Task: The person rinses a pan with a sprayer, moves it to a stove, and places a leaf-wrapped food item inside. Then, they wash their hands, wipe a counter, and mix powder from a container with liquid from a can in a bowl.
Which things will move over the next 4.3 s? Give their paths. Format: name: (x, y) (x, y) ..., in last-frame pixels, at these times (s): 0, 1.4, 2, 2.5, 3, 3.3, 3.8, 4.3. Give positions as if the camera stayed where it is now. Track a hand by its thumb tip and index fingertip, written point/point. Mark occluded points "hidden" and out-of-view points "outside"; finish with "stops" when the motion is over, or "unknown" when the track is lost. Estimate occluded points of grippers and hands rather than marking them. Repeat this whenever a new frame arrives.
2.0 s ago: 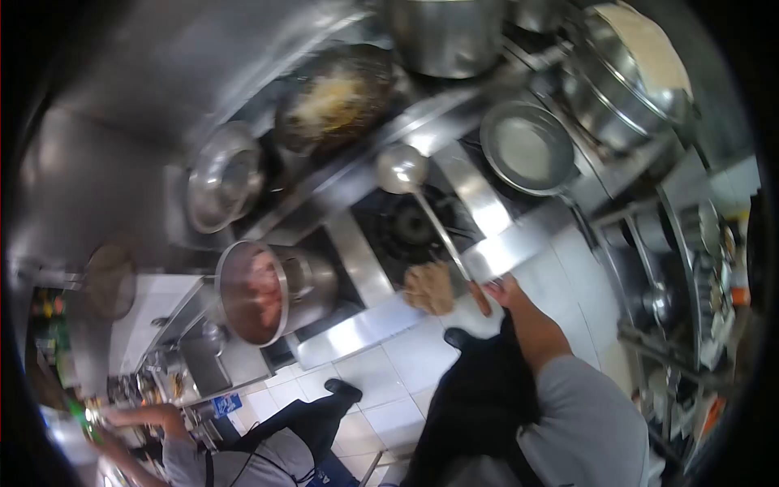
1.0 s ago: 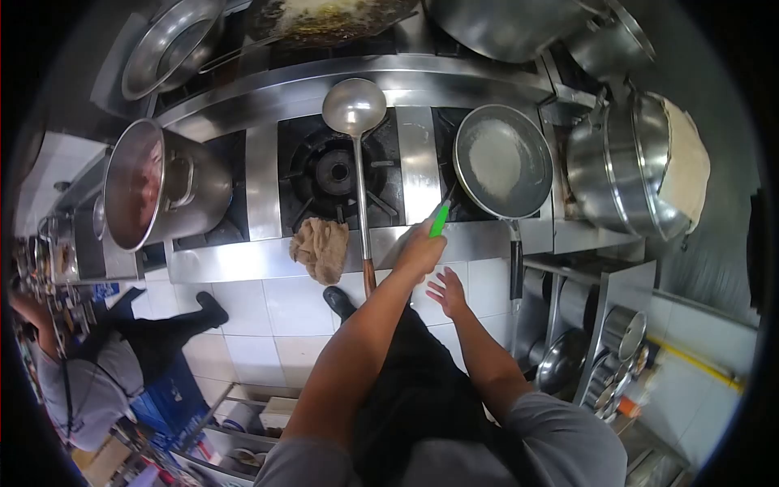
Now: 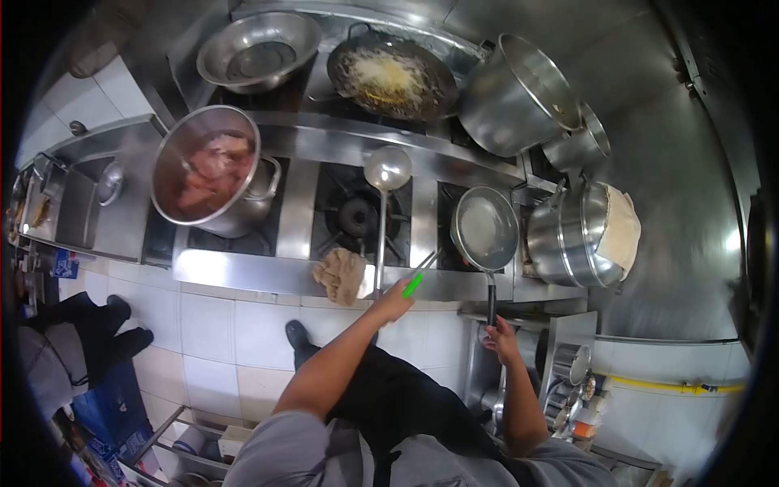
brown rag: (340, 274) (340, 274) (347, 277) (308, 80) (361, 127) (391, 137) (396, 135) (408, 137)
metal mesh skimmer: (365, 88) (365, 88) (365, 88) (377, 86) (392, 90) (404, 87) (398, 81) (400, 78)
left hand: (412, 300)/(410, 284) (284, 349)/(289, 347) (357, 276)/(357, 261) (318, 74)/(304, 69) (374, 112)/(378, 113) (403, 121)/(407, 121) (407, 118)/(411, 118) (419, 123)/(424, 123)
right hand: (490, 328)/(494, 318) (420, 395)/(417, 396) (457, 371)/(453, 371) (471, 392)/(468, 390) (425, 401)/(425, 398) (430, 401)/(430, 398) (443, 386)/(441, 382) (438, 390)/(435, 387)

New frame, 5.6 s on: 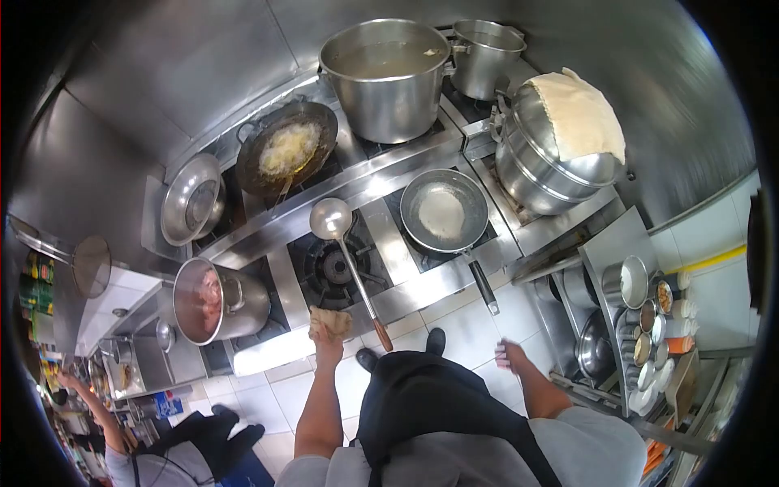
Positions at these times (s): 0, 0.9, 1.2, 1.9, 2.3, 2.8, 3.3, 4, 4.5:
left hand: (340, 339)/(320, 322) (334, 464)/(326, 458) outside outside outside outside outside outside outside
right hand: (502, 340)/(497, 346) (482, 319)/(478, 326) (392, 375)/(399, 376) (376, 397)/(377, 393) outside outside outside outside outside

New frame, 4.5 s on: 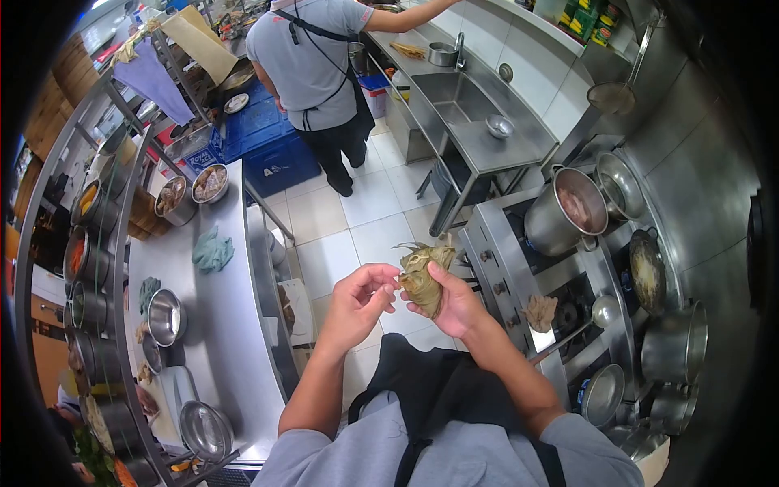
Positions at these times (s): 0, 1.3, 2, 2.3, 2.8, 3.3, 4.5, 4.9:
leaf-wrapped food parcel: (424, 278) (477, 265) (616, 318) (654, 365) (629, 402) (617, 399) (610, 375) hidden
left hand: (396, 289)/(399, 275) (428, 297)/(428, 285) (527, 320)/(527, 305) (558, 324)/(555, 311) (410, 375)/(406, 369) (418, 390)/(414, 385) (320, 381)/(321, 383) (327, 330)/(328, 332)
right hand: (433, 265)/(414, 266) (459, 295)/(465, 256) (556, 326)/(561, 292) (599, 359)/(600, 337) (612, 400)/(623, 398) (608, 399)/(617, 395) (473, 300)/(473, 290) (451, 226)/(450, 220)

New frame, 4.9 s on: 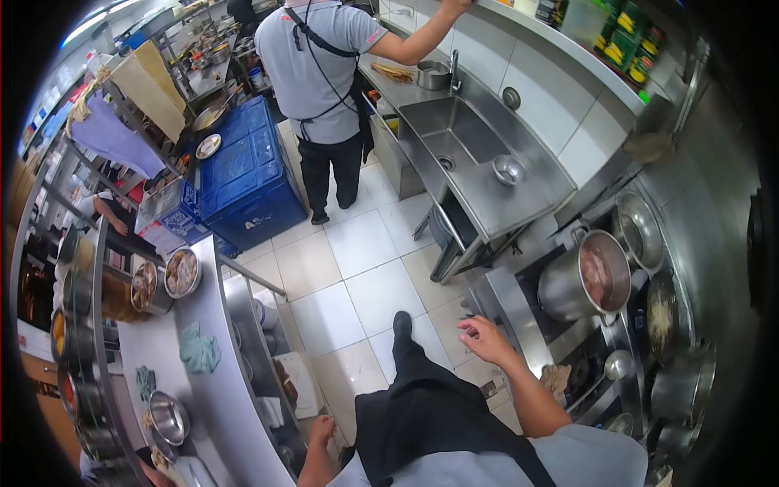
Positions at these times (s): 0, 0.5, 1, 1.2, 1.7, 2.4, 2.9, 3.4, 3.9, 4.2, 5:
left hand: (333, 420)/(333, 419) (321, 287)/(321, 288) (358, 187)/(357, 189) (383, 153)/(384, 155) (444, 102)/(446, 100) (447, 91)/(452, 85) (446, 104)/(445, 107) (447, 99)/(448, 101) (447, 101)/(451, 100) (448, 100)/(447, 100) (450, 118)/(454, 121)
right hand: (462, 338)/(461, 327) (458, 74)/(459, 75) (433, 30)/(440, 31) (434, 32)/(442, 32) (447, 99)/(460, 104) (423, 259)/(418, 265) (457, 115)/(457, 115) (452, 91)/(453, 91) (441, 111)/(446, 116) (450, 141)/(453, 143) (449, 162)/(450, 169)

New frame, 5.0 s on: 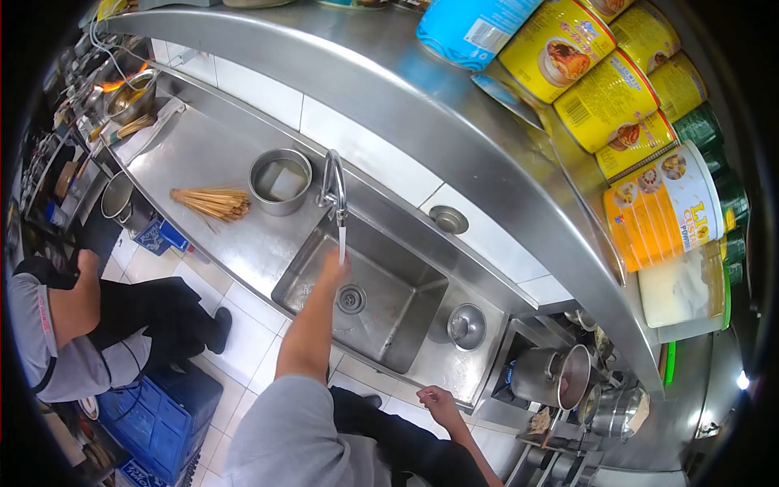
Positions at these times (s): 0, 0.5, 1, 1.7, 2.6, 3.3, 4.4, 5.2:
left hand: (340, 248)/(347, 250) (331, 224)/(335, 226) (344, 274)/(348, 274) (341, 218)/(344, 220) (285, 411)/(282, 410) outside outside unknown
right hand: (420, 396)/(420, 395) (416, 399)/(415, 398) (425, 404)/(423, 404) (416, 429)/(414, 429) (363, 410)/(355, 404) (376, 455)/(376, 452) (377, 464)/(376, 459) (183, 464)/(184, 460)

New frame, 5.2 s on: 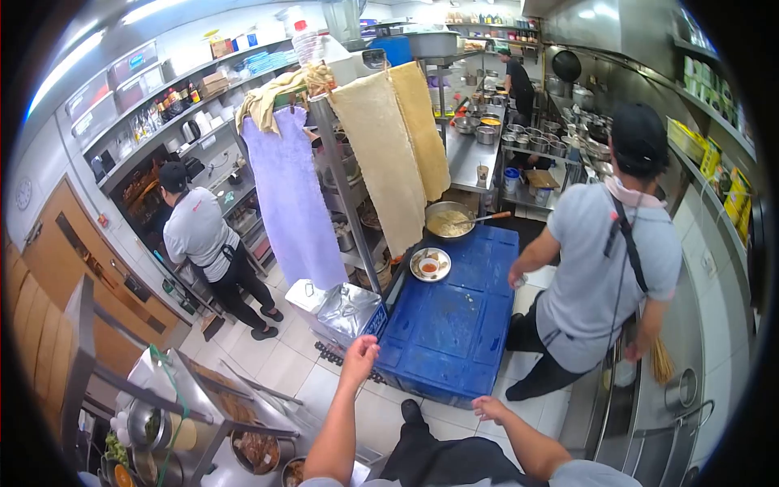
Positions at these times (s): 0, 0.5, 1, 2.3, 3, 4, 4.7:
lavender towel: (292, 201) (294, 179) (298, 187) (281, 190) (289, 186) (296, 198) (296, 198)
left hand: (375, 346)/(375, 341) (333, 228)/(315, 229) (309, 232)/(317, 227) (325, 228)/(312, 213) (328, 258)/(323, 249) outside outside
right hand: (474, 406)/(472, 405) (433, 329)/(433, 328) (338, 246)/(339, 237) (317, 233)/(308, 219) (313, 221)/(314, 228) (469, 436)/(469, 434) outside

